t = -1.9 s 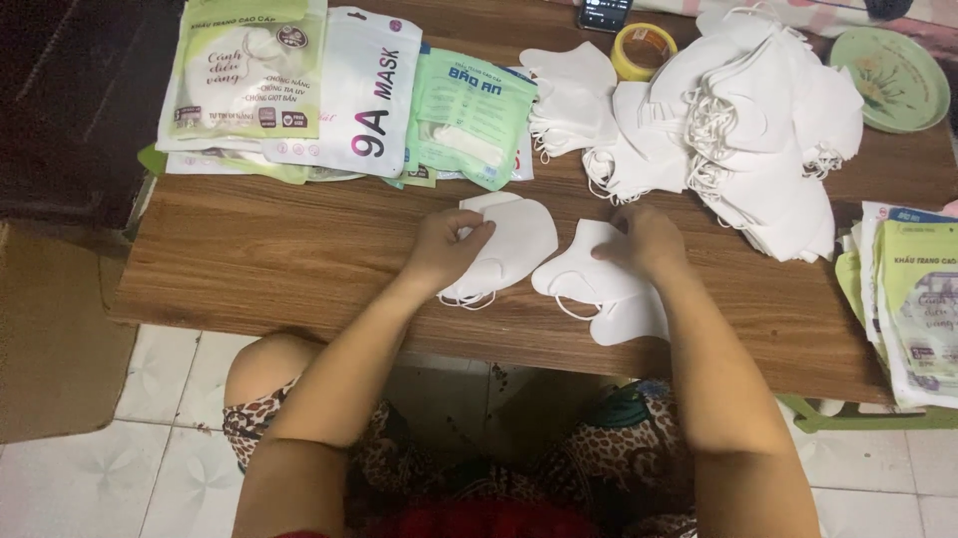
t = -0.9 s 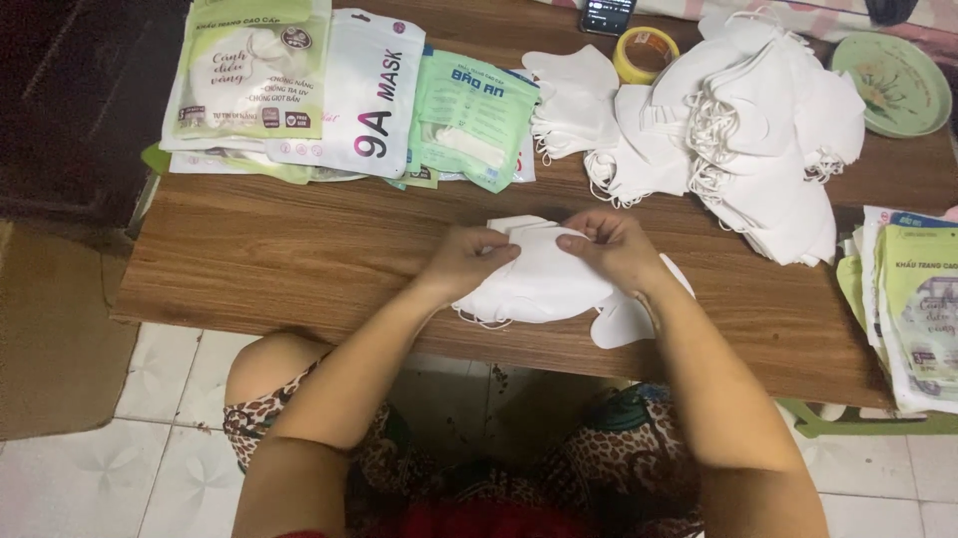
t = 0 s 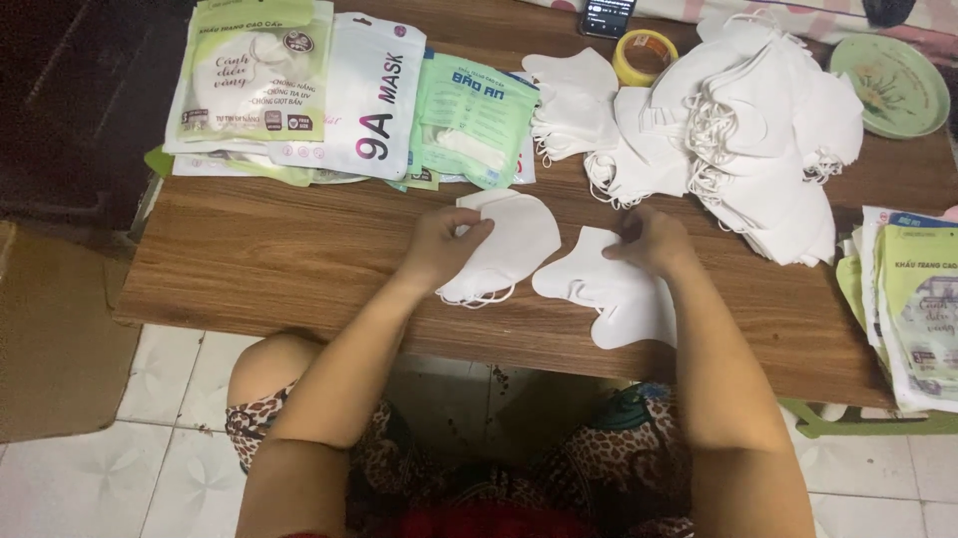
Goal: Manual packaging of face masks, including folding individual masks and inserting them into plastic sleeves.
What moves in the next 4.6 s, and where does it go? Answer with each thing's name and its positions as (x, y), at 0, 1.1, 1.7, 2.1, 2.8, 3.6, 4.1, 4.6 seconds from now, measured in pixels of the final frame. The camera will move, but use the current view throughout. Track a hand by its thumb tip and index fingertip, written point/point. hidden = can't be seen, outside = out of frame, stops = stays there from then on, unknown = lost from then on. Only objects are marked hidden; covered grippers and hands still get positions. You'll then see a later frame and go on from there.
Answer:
stack of white face masks: (501, 244) (507, 273) (507, 247) (508, 244) (492, 233) (483, 228) (492, 241) (520, 281)
single white face mask: (587, 271) (537, 279) hidden hidden hidden hidden hidden hidden
single white face mask: (636, 312) (636, 312) (636, 312) (636, 301) (564, 250) (536, 303) (538, 314) (527, 291)
left hand: (488, 224)/(488, 224) (511, 249)/(512, 249) (492, 229)/(494, 226) (492, 228)/(495, 226) (478, 217)/(478, 214) (470, 211)/(469, 208) (482, 225)/(482, 221) (513, 249)/(513, 253)
right hand: (607, 255)/(626, 231) (547, 263)/(557, 242) (654, 260)/(667, 232) (638, 272)/(644, 252) (614, 233)/(625, 217) (554, 271)/(568, 243) (552, 278)/(545, 269) (543, 260)/(546, 248)

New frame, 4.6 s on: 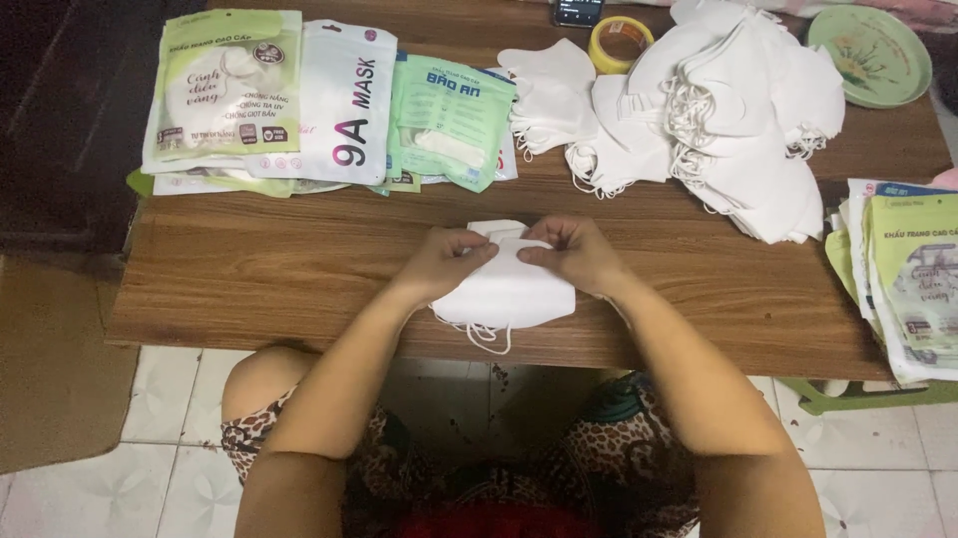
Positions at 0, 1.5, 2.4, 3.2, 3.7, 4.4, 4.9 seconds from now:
stack of white face masks: (501, 281) (501, 222) (493, 220) (497, 283) (462, 282) (475, 292) (480, 293)
left hand: (491, 249)/(493, 253) (487, 250)/(481, 222) (497, 239)/(482, 220) (468, 224)/(486, 220) (443, 208)/(477, 245) (443, 216)/(479, 255) (445, 217)/(477, 254)
right hand: (523, 258)/(525, 246) (510, 265)/(535, 196) (509, 242)/(546, 189) (500, 274)/(502, 247) (517, 269)/(488, 245) (507, 278)/(499, 235) (511, 278)/(506, 230)

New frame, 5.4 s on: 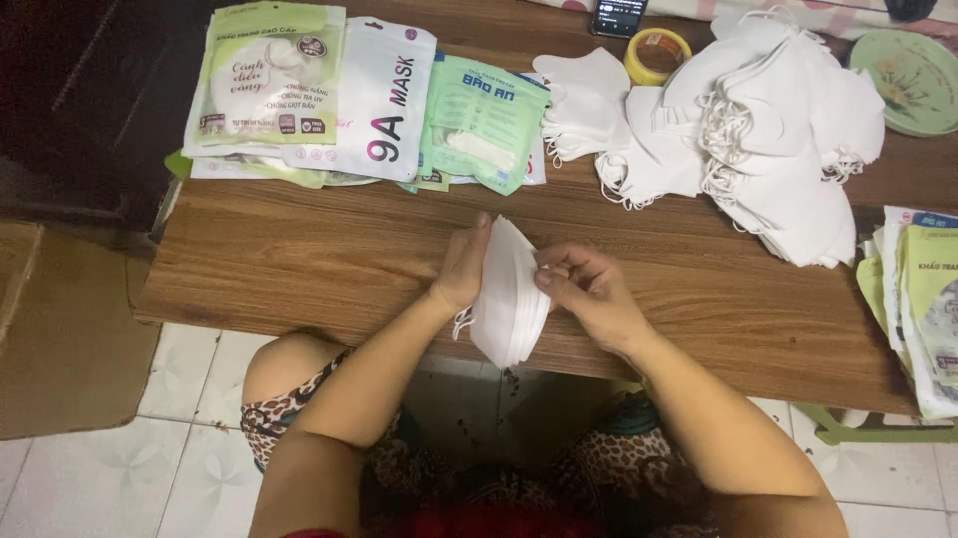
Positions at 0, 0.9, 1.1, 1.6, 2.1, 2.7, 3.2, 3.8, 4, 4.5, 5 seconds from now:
right hand: (541, 278)/(534, 259) (539, 279)/(532, 258) (535, 286)/(531, 266) (538, 288)/(532, 262) (533, 304)/(532, 262) (523, 320)/(528, 258) (529, 286)/(529, 236) (529, 283)/(527, 236) (540, 276)/(529, 257) (538, 277)/(527, 251) (535, 282)/(528, 245)

